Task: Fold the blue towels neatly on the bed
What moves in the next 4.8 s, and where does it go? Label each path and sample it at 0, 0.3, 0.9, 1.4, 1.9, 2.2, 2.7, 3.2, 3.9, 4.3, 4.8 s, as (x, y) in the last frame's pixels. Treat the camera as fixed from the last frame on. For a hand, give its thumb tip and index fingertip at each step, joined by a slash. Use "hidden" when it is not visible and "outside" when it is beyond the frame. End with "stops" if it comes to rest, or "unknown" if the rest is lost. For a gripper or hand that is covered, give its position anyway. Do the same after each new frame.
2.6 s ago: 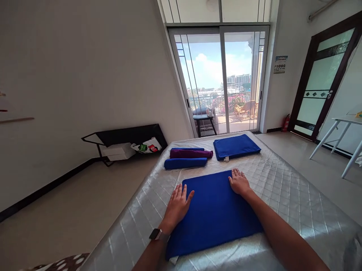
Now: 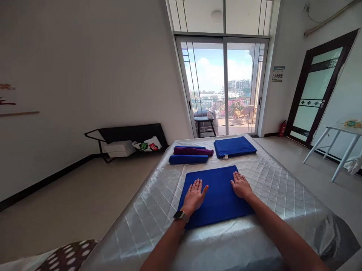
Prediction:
left hand: (207, 187)/(202, 180) (196, 190)/(189, 184) (198, 190)/(190, 184) (237, 198)/(234, 188) (192, 209)/(186, 198) (193, 210)/(186, 198) (190, 210)/(184, 199) (182, 209)/(179, 205) (178, 212)/(175, 217) (181, 212)/(175, 221) (178, 212)/(178, 209)
right hand: (231, 180)/(233, 172) (232, 180)/(233, 172) (233, 193)/(235, 183) (235, 195)/(234, 184) (234, 194)/(236, 184) (236, 200)/(238, 189) stops

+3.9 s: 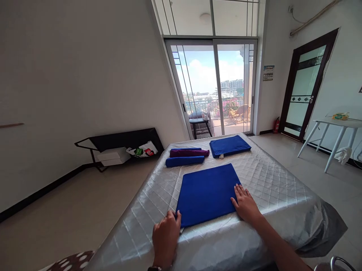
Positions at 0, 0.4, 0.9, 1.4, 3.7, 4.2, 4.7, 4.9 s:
left hand: (177, 212)/(174, 218) (180, 211)/(174, 221) (176, 212)/(177, 209) (176, 212)/(174, 215) unknown

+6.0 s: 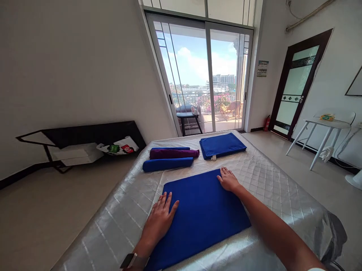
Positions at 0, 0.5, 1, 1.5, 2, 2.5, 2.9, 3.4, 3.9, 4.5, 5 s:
left hand: (174, 206)/(174, 195) (214, 183)/(212, 174) (175, 189)/(173, 181) (175, 188)/(169, 181) (175, 186)/(167, 181) (221, 177)/(217, 172) (177, 189)/(171, 183) (179, 188)/(170, 183) (180, 183)/(169, 181) (197, 195)/(192, 186) (176, 204)/(168, 195)
right hand: (216, 175)/(217, 166) (218, 176)/(220, 168) (218, 176)/(221, 168) (216, 177)/(219, 169) (216, 176)/(218, 169) (218, 178)/(217, 170) (217, 176)/(219, 168) (219, 179)/(221, 171) (221, 189)/(224, 179) (221, 190)/(223, 179) (222, 194)/(224, 183)

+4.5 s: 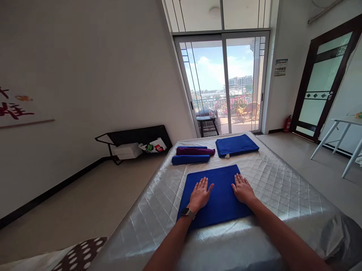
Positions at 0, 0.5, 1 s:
left hand: (212, 186)/(208, 179) (195, 191)/(189, 185) (196, 190)/(189, 184)
right hand: (232, 184)/(234, 175) (233, 187)/(235, 178) (234, 196)/(237, 185)

